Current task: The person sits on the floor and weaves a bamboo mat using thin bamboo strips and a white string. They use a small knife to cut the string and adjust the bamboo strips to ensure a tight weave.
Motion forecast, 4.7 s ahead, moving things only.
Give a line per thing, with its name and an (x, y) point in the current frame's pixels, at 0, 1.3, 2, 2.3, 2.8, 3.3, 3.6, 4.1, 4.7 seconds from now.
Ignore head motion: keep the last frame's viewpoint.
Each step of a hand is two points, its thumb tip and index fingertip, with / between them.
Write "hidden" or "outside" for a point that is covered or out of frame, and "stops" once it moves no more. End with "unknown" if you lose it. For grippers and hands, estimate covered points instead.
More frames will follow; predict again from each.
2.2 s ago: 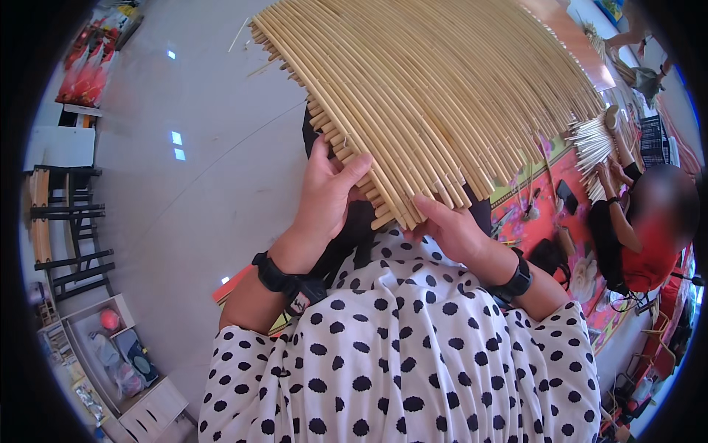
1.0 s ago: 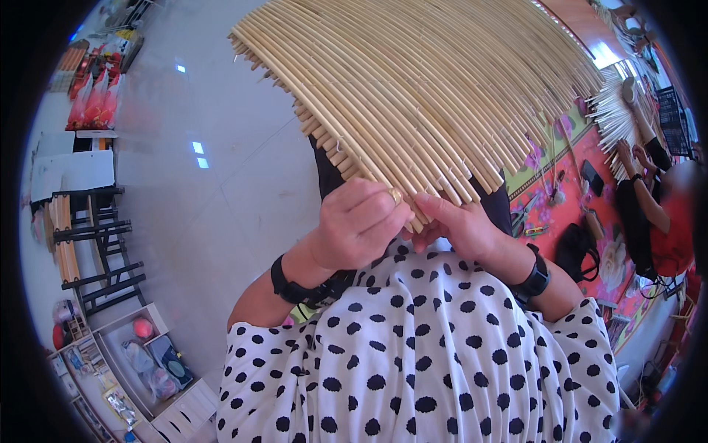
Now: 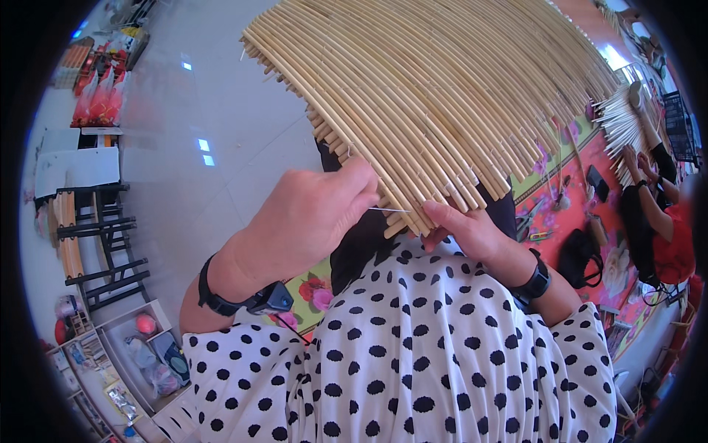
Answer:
woven bamboo mat: (426, 80) (425, 81) (432, 92) (429, 93) (431, 94) (426, 97) (433, 77) (456, 49) (437, 51)
white string with needle: (387, 209) (392, 216) (387, 220) (371, 217) (392, 129) (381, 150) (384, 136) (377, 143) (385, 151)
left hand: (367, 202)/(367, 188) (375, 216)/(378, 208) (364, 222)/(368, 219) (343, 210)/(358, 194) (392, 222)/(407, 208) (382, 218)/(386, 211) (391, 206)/(393, 199) (395, 207)/(402, 205) (423, 217)/(422, 213)
right hand: (422, 202)/(412, 200) (421, 212)/(409, 202) (420, 216)/(407, 203) (417, 215)/(404, 204) (420, 219)/(407, 202) (418, 221)/(402, 204) (412, 223)/(398, 200) (398, 228)/(383, 222) (416, 246)/(409, 249)

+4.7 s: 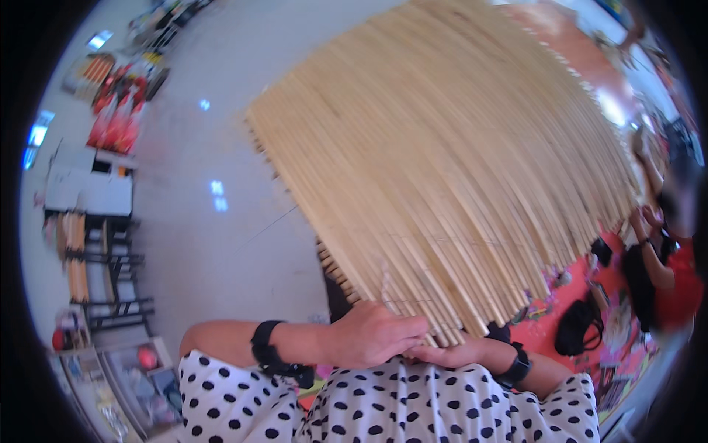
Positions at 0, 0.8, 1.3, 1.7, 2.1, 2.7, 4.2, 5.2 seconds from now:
woven bamboo mat: (442, 155) (458, 160) (455, 143) (463, 127) (461, 172) (411, 164) (385, 145) (390, 153)
yellow and green thread snips: (539, 310) (539, 310) (539, 310) (539, 310) (539, 310) (539, 310) (539, 310) (554, 264)
white string with needle: (385, 282) (389, 308) stops
left hand: (415, 343)/(415, 339) (214, 244)/(220, 231) (330, 335)/(328, 335) (356, 355)/(356, 356) (332, 316)/(329, 308) (260, 223)/(286, 209) (269, 250)/(287, 235) (302, 292)/(316, 273)
right hand: (411, 354)/(405, 354) (430, 335)/(417, 334) (449, 332)/(434, 308) (458, 330)/(445, 304) (450, 338)/(428, 316) (432, 342)/(409, 316) (528, 307)/(532, 312) (539, 260)/(541, 254)

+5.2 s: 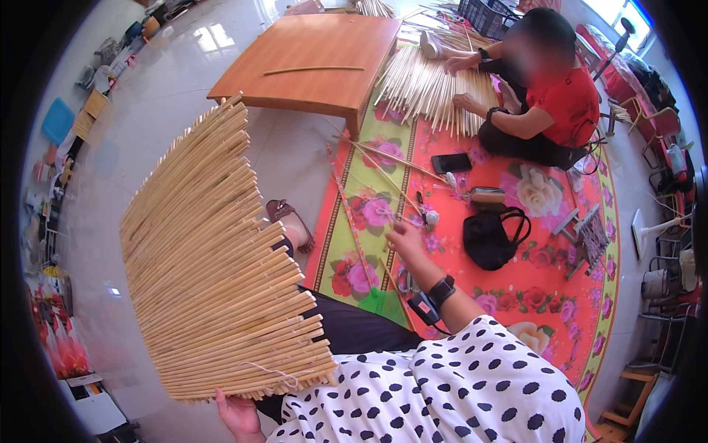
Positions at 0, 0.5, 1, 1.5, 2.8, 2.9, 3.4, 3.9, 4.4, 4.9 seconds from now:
woven bamboo mat: (205, 260) (212, 260) (213, 262) (233, 301) stops
yellow and green thread snips: (395, 225) (219, 289) (236, 331) (237, 340) (249, 339) (225, 341) (304, 385) (262, 379) (254, 371) (299, 377)
white string with needle: (274, 374) (274, 374) (274, 374) (274, 374) (274, 374) (274, 374) (302, 397) (249, 375) (250, 362) (283, 358)
left hand: (214, 390)/(217, 373) (239, 394)/(252, 388) (247, 399)/(270, 407) (227, 409)/(223, 388) (247, 361)/(225, 331) (241, 371)/(222, 338) (283, 381)/(283, 373) (245, 367)/(240, 366) (245, 362)/(231, 356) (294, 386)/(284, 373)
right hand: (385, 232)/(386, 224) (225, 320)/(204, 286) (242, 353)/(224, 329) (249, 362)/(227, 340) (254, 353)/(226, 312) (250, 341)/(226, 304) (263, 305)/(239, 280) (274, 343)/(258, 331) (278, 356)/(268, 353) (292, 351)/(280, 349)

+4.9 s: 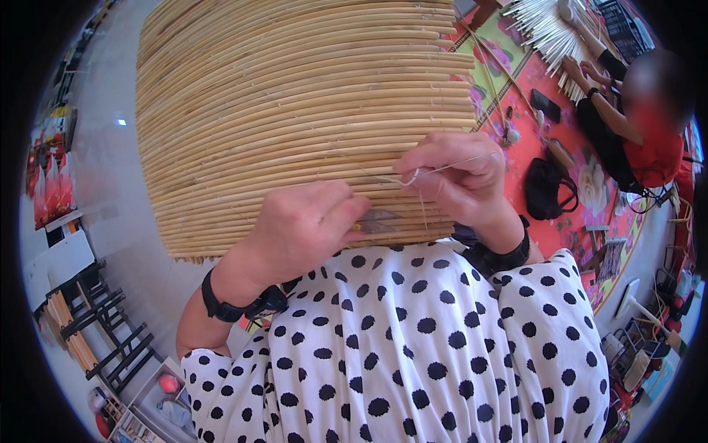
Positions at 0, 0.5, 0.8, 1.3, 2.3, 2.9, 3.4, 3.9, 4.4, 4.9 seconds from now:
woven bamboo mat: (299, 105) (299, 105) (299, 105) (299, 105) (299, 105) (299, 91) (292, 84) (278, 84) (270, 95) (307, 89)
yellow and green thread snips: (367, 221) (407, 230) (408, 228) (335, 176) (385, 179) (179, 163) (170, 192) (160, 214) (166, 208) (221, 172)
white string with needle: (414, 177) (421, 179) (420, 177) (436, 161) (377, 143) (245, 167) (203, 171) (200, 199) (204, 199) hidden
left hand: (355, 233)/(360, 208) (378, 233)/(389, 226) (381, 230)/(397, 220) (335, 196)/(324, 160) (365, 169)/(372, 152) (188, 147)/(191, 142) (173, 178)/(176, 181) (164, 198)/(165, 199) (168, 194)/(172, 196) (229, 162)/(230, 165)
right hand: (405, 177)/(397, 167) (416, 176)/(407, 167) (413, 174)/(407, 166) (425, 156)/(415, 151) (383, 179)/(382, 166) (446, 133)/(444, 111) (433, 129)/(428, 141) (424, 134)/(407, 142) (402, 131)/(396, 129) (391, 137)/(391, 119)

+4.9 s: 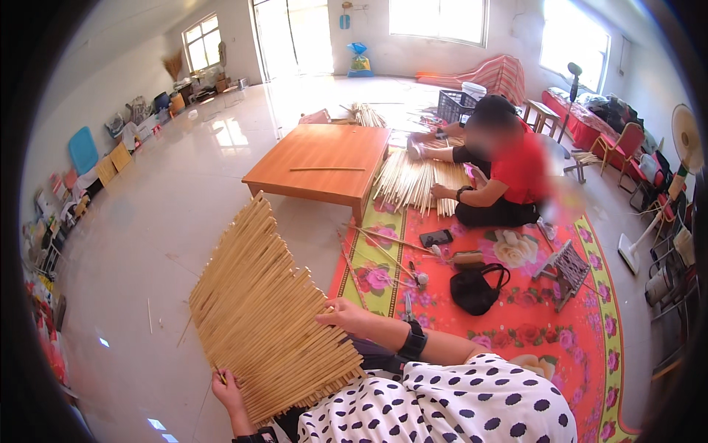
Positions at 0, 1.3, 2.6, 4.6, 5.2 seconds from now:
woven bamboo mat: (265, 316) (279, 298) (282, 302) (278, 303) (281, 297)
yellow and green thread snips: (220, 377) (252, 361) (262, 356) (293, 343) (274, 353)
white string with needle: hidden (256, 348) (270, 349) hidden (285, 336)
left hand: (225, 370)/(226, 372) (256, 354)/(259, 356) (268, 350)/(270, 351) (300, 339)/(296, 334) (280, 348)/(279, 348)
right hand: (314, 319)/(314, 312) (345, 254)/(343, 265) (335, 305)/(333, 304) (335, 324)/(337, 332) (343, 299)/(343, 311)

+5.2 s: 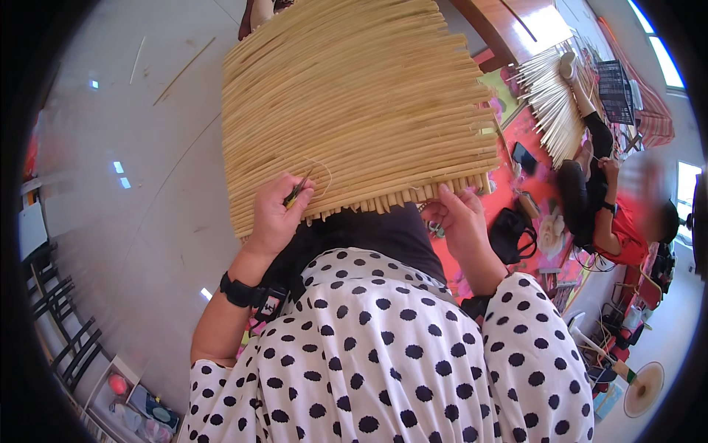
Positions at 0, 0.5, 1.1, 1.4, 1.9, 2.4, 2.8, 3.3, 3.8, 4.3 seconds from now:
woven bamboo mat: (356, 111) (357, 110) (355, 112) (356, 110) (357, 108) (353, 103) (343, 96) (318, 104) (272, 120) (272, 120)
yellow and green thread snips: (295, 193) (290, 191) (287, 193) (284, 194) (285, 193) (288, 192) (293, 190) (305, 190) (360, 216) (329, 193)
white string with needle: (325, 174) (319, 172) (320, 174) (320, 171) (317, 172) (320, 173) (322, 172) (329, 172) (309, 182) hidden
left hand: (307, 189)/(307, 187) (304, 186)/(303, 185) (302, 187)/(302, 185) (301, 185)/(301, 183) (300, 186)/(298, 185) (302, 188)/(301, 187) (305, 188)/(305, 187) (313, 191)/(312, 183) (368, 228)/(365, 215) (321, 196)/(313, 188)
right hand: (444, 185)/(427, 191) (402, 182)/(399, 180) (404, 187)/(397, 190) (409, 203)/(402, 203) (436, 168)/(434, 157) (442, 164)/(436, 159) (465, 161)/(457, 158) (465, 180)/(451, 179) (395, 226)/(391, 205) (412, 190)/(413, 189)

